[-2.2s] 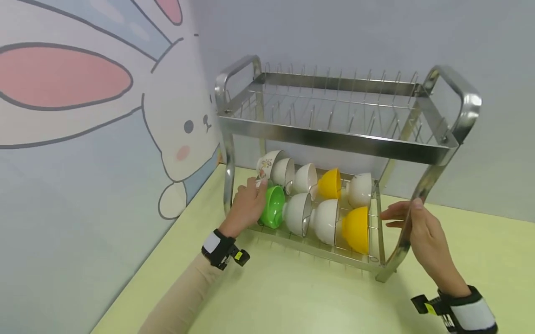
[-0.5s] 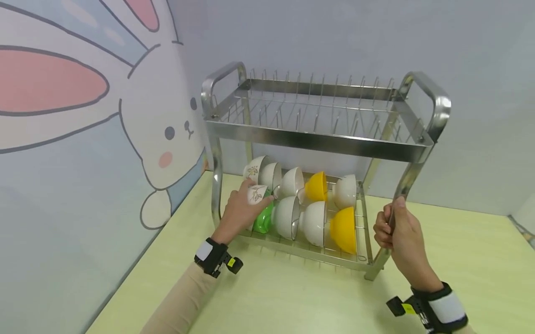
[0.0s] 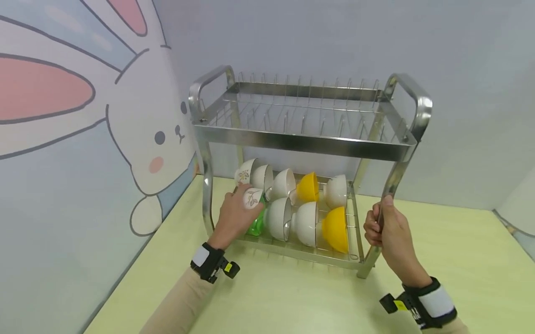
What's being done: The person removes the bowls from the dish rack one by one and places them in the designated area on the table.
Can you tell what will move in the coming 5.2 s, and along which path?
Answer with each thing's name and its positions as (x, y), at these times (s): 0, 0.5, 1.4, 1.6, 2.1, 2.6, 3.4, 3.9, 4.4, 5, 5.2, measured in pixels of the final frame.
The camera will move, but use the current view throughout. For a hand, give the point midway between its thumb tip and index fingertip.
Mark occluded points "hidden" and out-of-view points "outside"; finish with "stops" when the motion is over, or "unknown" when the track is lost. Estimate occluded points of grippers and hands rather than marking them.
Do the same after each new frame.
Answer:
white bowl with leaf pattern: (250, 200) (249, 194) (261, 207) (282, 225) (312, 255) (324, 273) (350, 272) (415, 250) (445, 223) (420, 206) (417, 208)
left hand: (255, 194) (253, 189) (259, 195) (274, 205) (295, 229) (304, 245) (312, 242) (272, 208) (248, 192) (253, 197) (256, 199)
right hand: (373, 207) (373, 208) (393, 199) (379, 211) (341, 236) (326, 255) (352, 258) (412, 243) (442, 224) (423, 214) (420, 215)

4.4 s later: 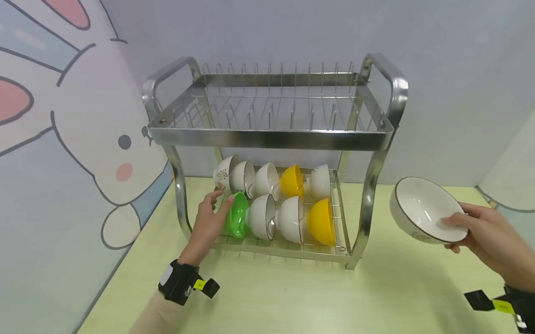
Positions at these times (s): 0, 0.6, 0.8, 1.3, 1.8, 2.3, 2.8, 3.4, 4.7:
white bowl with leaf pattern: (428, 212) (404, 194) (401, 196) (393, 196) (390, 194) (393, 195) (397, 199) stops
green plastic bowl: (237, 215) (236, 215) (236, 215) (237, 215) (238, 214) (239, 215) (234, 212) (230, 207) (306, 275)
left hand: (226, 193) (232, 197) (236, 199) (239, 201) (238, 201) (239, 200) (235, 197) (229, 191) (292, 247)
right hand: (425, 210) (406, 199) (403, 200) (395, 202) (391, 201) (390, 200) (402, 207) (407, 196) (314, 253)

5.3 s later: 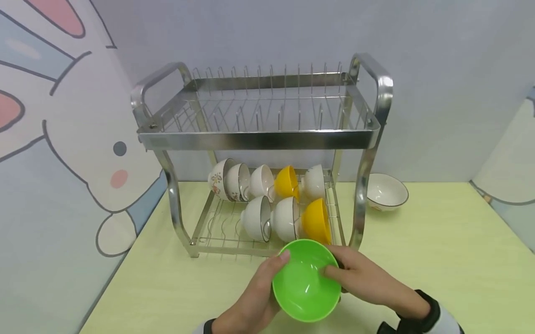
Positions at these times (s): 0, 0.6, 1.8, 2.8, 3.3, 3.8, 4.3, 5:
green plastic bowl: (307, 280) (354, 250) (409, 175) (384, 189) (386, 190) (385, 189) (389, 192) (389, 192)
gray-white bowl with brown rim: (257, 219) (257, 219) (257, 219) (259, 219) (260, 219) (259, 219) (259, 218) (243, 204)
left hand: (292, 247) (264, 210) (256, 201) (260, 203) (260, 204) (258, 205) (259, 205) (244, 193)
right hand: (310, 262) (347, 234) (410, 180) (396, 193) (395, 197) (392, 195) (399, 180) (379, 202)

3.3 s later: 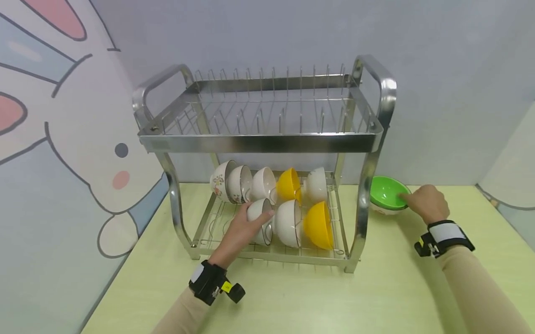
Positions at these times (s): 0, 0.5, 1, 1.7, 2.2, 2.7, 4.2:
gray-white bowl with brown rim: (261, 222) (261, 221) (261, 220) (245, 207) (264, 225) (293, 260) (413, 180)
left hand: (261, 206) (259, 207) (260, 207) (245, 196) (251, 209) (277, 236) (280, 205)
right hand: (398, 200) (396, 198) (403, 184) (382, 206) (338, 232) (308, 247) (407, 181)

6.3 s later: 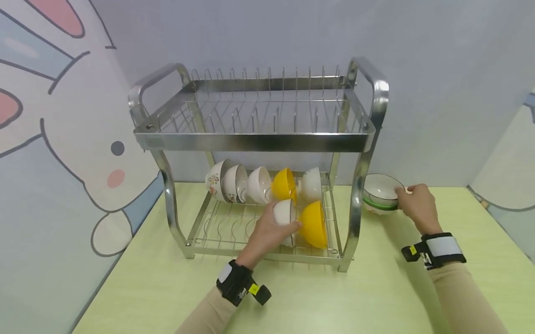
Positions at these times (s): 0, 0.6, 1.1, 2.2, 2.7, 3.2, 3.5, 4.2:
white bowl with mottled dark rim: (285, 221) (285, 216) (277, 209) (307, 229) (315, 227) (365, 206) (433, 167) (398, 156)
left hand: (288, 211) (288, 212) (280, 205) (292, 213) (298, 212) (294, 198) (297, 200) (308, 209)
right hand: (395, 187) (397, 175) (389, 172) (319, 218) (322, 209) (375, 190) (433, 154) (400, 155)

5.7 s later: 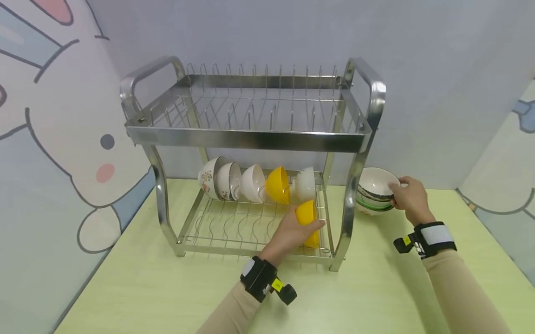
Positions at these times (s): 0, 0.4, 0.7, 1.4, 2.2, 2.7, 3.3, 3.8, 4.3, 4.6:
large yellow plastic bowl: (308, 223) (307, 222) (307, 221) (296, 201) (320, 217) (327, 217) (408, 174) (404, 162) (385, 175) (380, 178)
left hand: (311, 214) (312, 214) (313, 213) (298, 193) (315, 206) (315, 203) (261, 170) (224, 157) (212, 161) (215, 161)
right hand: (386, 181) (397, 173) (393, 172) (372, 182) (323, 201) (335, 199) (415, 161) (410, 157) (394, 168) (390, 175)

